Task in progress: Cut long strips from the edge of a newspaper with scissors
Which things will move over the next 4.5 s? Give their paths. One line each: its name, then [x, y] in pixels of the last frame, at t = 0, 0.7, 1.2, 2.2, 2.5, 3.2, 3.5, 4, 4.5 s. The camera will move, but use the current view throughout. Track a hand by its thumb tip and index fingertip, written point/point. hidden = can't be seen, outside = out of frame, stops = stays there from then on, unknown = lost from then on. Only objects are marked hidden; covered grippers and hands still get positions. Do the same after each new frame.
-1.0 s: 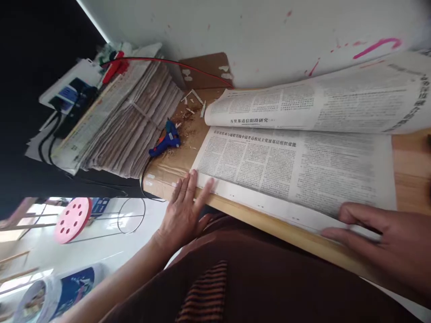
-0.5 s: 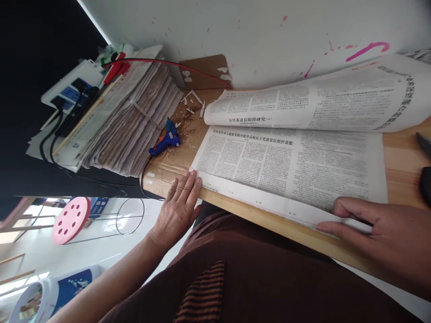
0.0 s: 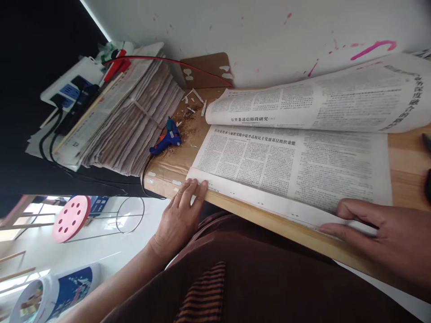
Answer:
left hand: [200, 204]/[206, 183] [208, 212]/[213, 187] [215, 212]/[223, 188] [227, 210]/[250, 198] [227, 209]/[252, 198] [224, 208]/[249, 195] [218, 207]/[233, 188] [214, 206]/[233, 189] [223, 209]/[238, 191]
right hand: [321, 226]/[349, 232] [319, 222]/[348, 233] [320, 223]/[347, 232] [327, 228]/[364, 240] [329, 231]/[369, 245] [308, 213]/[331, 230] [306, 215]/[330, 235] [307, 215]/[331, 236] [289, 209]/[305, 223]

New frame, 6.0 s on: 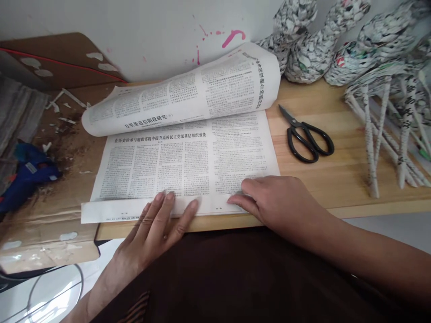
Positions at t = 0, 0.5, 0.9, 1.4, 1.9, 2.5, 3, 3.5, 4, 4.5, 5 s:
newspaper sheets: [187, 137] [188, 136] [185, 134] [182, 139] [178, 137] [178, 137] [179, 138] [178, 138] [179, 138] [181, 135] [185, 137]
left hand: [180, 231]/[195, 206] [186, 224]/[205, 206] [177, 222]/[206, 205] [190, 225]/[211, 208] [191, 216]/[222, 209] [194, 216]/[224, 210] [196, 215]/[226, 211] [200, 215]/[227, 210] [202, 213]/[231, 208] [199, 209]/[225, 200] [200, 210]/[231, 202]
right hand: [233, 197]/[250, 199] [232, 196]/[248, 197] [232, 198]/[253, 193] [251, 186]/[264, 185] [265, 180]/[260, 168] [267, 181]/[263, 172] [268, 191]/[287, 204] [279, 195]/[293, 210] [274, 188]/[281, 202] [280, 194]/[282, 203] [278, 191]/[283, 202]

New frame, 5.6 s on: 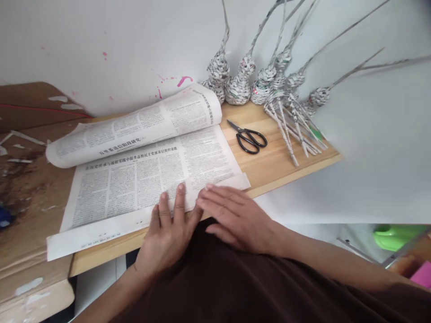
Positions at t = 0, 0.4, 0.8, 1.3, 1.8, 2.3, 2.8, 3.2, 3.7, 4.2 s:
newspaper sheets: [154, 153] [153, 152] [155, 155] [151, 155] [154, 155] [157, 153] [160, 152] [163, 152] [163, 151] [158, 151]
left hand: [185, 215]/[205, 195] [185, 217]/[201, 195] [186, 215]/[207, 194] [185, 217]/[205, 194] [184, 216]/[202, 194] [185, 218]/[211, 197] [191, 222]/[207, 200] [174, 229]/[187, 206] [141, 246]/[144, 216] [114, 254]/[89, 224]
right hand: [212, 226]/[203, 200] [204, 239]/[195, 203] [238, 215]/[233, 191] [213, 236]/[206, 196] [226, 219]/[219, 191] [235, 211]/[234, 184] [223, 216]/[208, 198] [222, 218]/[208, 198] [222, 216]/[207, 198] [226, 212]/[206, 200]

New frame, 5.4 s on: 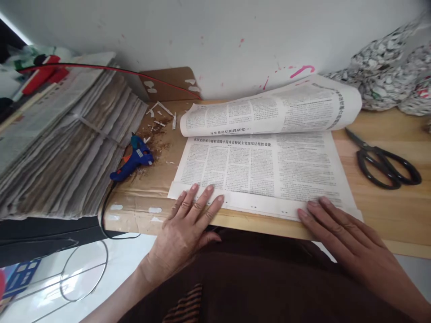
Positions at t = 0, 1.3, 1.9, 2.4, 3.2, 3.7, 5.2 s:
newspaper sheets: [261, 144] [255, 144] [250, 141] [251, 144] [255, 144] [252, 144] [261, 145]
black scissors: [379, 160] [379, 160] [379, 160] [379, 160] [379, 160] [377, 161] [400, 258]
left hand: [219, 236]/[221, 198] [184, 209]/[215, 194] [187, 201]/[177, 176] [223, 221]/[218, 192] [272, 225]/[273, 195] [282, 215]/[265, 189] [317, 236]/[305, 225]
right hand: [316, 248]/[302, 215] [341, 249]/[337, 220] [306, 238]/[300, 215] [320, 240]/[316, 220] [323, 232]/[316, 225] [386, 178]/[391, 165] [409, 277]/[398, 276]

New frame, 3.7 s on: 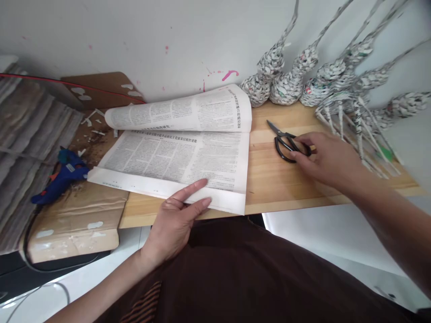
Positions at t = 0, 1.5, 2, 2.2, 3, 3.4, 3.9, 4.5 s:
black scissors: [287, 143] [286, 209] [282, 206] [282, 208] [281, 210] [281, 210] [278, 207] [274, 203]
left hand: [211, 199]/[204, 180] [237, 209]/[233, 202] [235, 214]/[233, 203] [235, 214]/[232, 203] [236, 215]/[233, 203] [236, 215]/[232, 203] [221, 204]/[220, 196] [214, 204]/[212, 194]
right hand: [290, 154]/[293, 144] [279, 220]/[288, 223] [274, 220]/[288, 219] [275, 223]/[287, 219] [274, 228]/[289, 222] [273, 225]/[286, 221] [275, 225]/[287, 218] [264, 220]/[278, 215]

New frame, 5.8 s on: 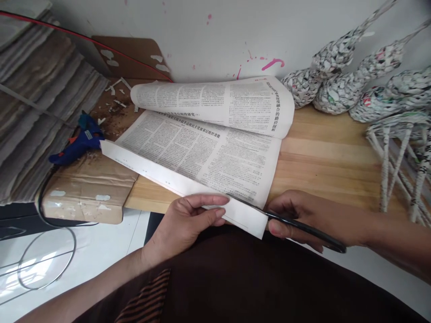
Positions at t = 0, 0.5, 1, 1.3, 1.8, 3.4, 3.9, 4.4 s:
newspaper sheets: [210, 137] [212, 136] [212, 138] [214, 139] [213, 138] [215, 139] [218, 138] [220, 140]
black scissors: [284, 220] [280, 217] [288, 219] [290, 219] [300, 229] [266, 218] [274, 215] [263, 211]
left hand: [227, 209]/[225, 200] [214, 197]/[211, 187] [215, 200]/[213, 189] [218, 203]/[215, 192] [215, 201]/[213, 191] [218, 203]/[215, 197] [205, 193]/[202, 183] [206, 194]/[203, 187]
right hand: [268, 239]/[274, 235] [268, 236]/[291, 233] [272, 235]/[275, 235] [265, 229]/[275, 243] [278, 247]/[300, 251] [244, 227]/[268, 238] [251, 227]/[271, 231] [237, 217]/[254, 228]

